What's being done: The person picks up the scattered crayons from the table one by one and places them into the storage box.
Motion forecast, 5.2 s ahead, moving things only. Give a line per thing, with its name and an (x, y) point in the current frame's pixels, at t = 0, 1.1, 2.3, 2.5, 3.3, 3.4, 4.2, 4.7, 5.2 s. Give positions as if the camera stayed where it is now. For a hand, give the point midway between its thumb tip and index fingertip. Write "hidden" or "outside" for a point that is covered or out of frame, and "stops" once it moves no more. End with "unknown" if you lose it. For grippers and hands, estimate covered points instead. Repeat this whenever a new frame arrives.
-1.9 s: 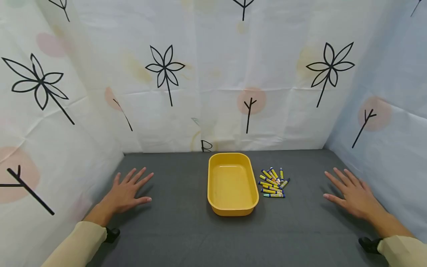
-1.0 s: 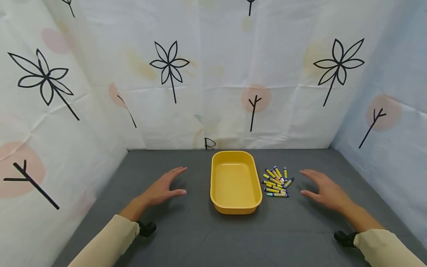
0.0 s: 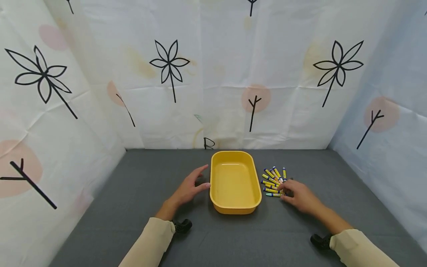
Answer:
teal crayon with yellow wrapper: (276, 195) (274, 191) (253, 152) (246, 153) (228, 165) stops
right hand: (279, 196) (281, 195) (255, 154) (248, 155) (230, 166) (230, 167) (234, 155) (244, 148) (261, 164)

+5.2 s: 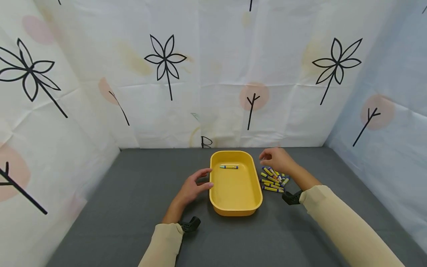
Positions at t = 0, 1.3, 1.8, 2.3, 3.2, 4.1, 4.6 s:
peach crayon with yellow wrapper: (273, 189) (272, 191) (275, 182) (270, 163) (236, 159) (229, 170) (228, 169)
right hand: (260, 163) (271, 192) (276, 184) (268, 165) (236, 159) (228, 170) (227, 165)

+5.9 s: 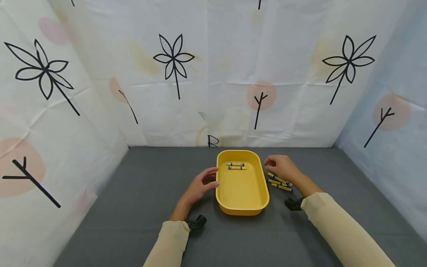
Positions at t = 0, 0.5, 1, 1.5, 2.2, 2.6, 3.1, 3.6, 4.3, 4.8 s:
yellow crayon with yellow wrapper: (284, 188) (284, 188) (281, 187) (284, 177) (266, 155) (251, 155) (239, 160) (235, 164) (235, 169) (238, 170)
right hand: (265, 168) (275, 185) (281, 190) (281, 178) (263, 156) (248, 156) (238, 162) (235, 168) (235, 171) (236, 162)

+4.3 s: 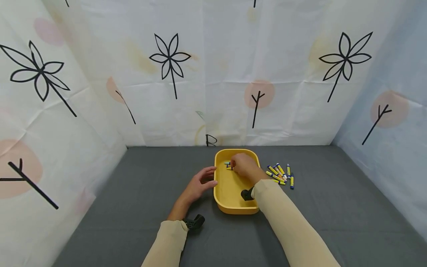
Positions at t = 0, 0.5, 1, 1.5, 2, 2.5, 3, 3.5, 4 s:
green crayon with yellow wrapper: (278, 182) (278, 182) (278, 182) (278, 182) (278, 182) (273, 181) (273, 180) (275, 160) (256, 149)
right hand: (233, 170) (234, 161) (245, 154) (261, 158) (268, 176) (271, 182) (272, 179) (274, 160) (255, 150)

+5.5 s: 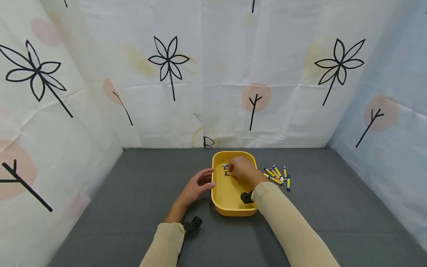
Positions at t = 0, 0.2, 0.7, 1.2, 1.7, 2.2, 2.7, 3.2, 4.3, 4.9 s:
pale yellow crayon with yellow wrapper: (272, 179) (272, 179) (272, 179) (272, 179) (272, 179) (272, 179) (272, 178) (272, 179) (252, 155) (235, 162)
right hand: (231, 175) (231, 174) (233, 162) (247, 157) (263, 164) (267, 176) (269, 179) (269, 179) (250, 155) (233, 163)

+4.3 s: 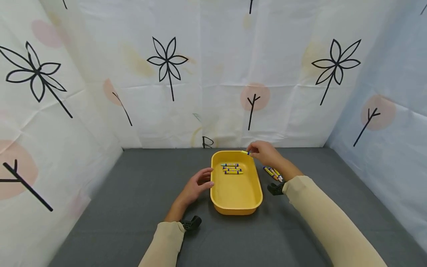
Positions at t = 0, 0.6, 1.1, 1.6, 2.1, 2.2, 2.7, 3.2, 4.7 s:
pale yellow crayon with yellow wrapper: (250, 154) (234, 161) (228, 171) (229, 174) stops
right hand: (248, 155) (232, 162) (228, 171) (228, 175) (228, 173) (228, 170) (233, 154) (251, 156) (266, 176)

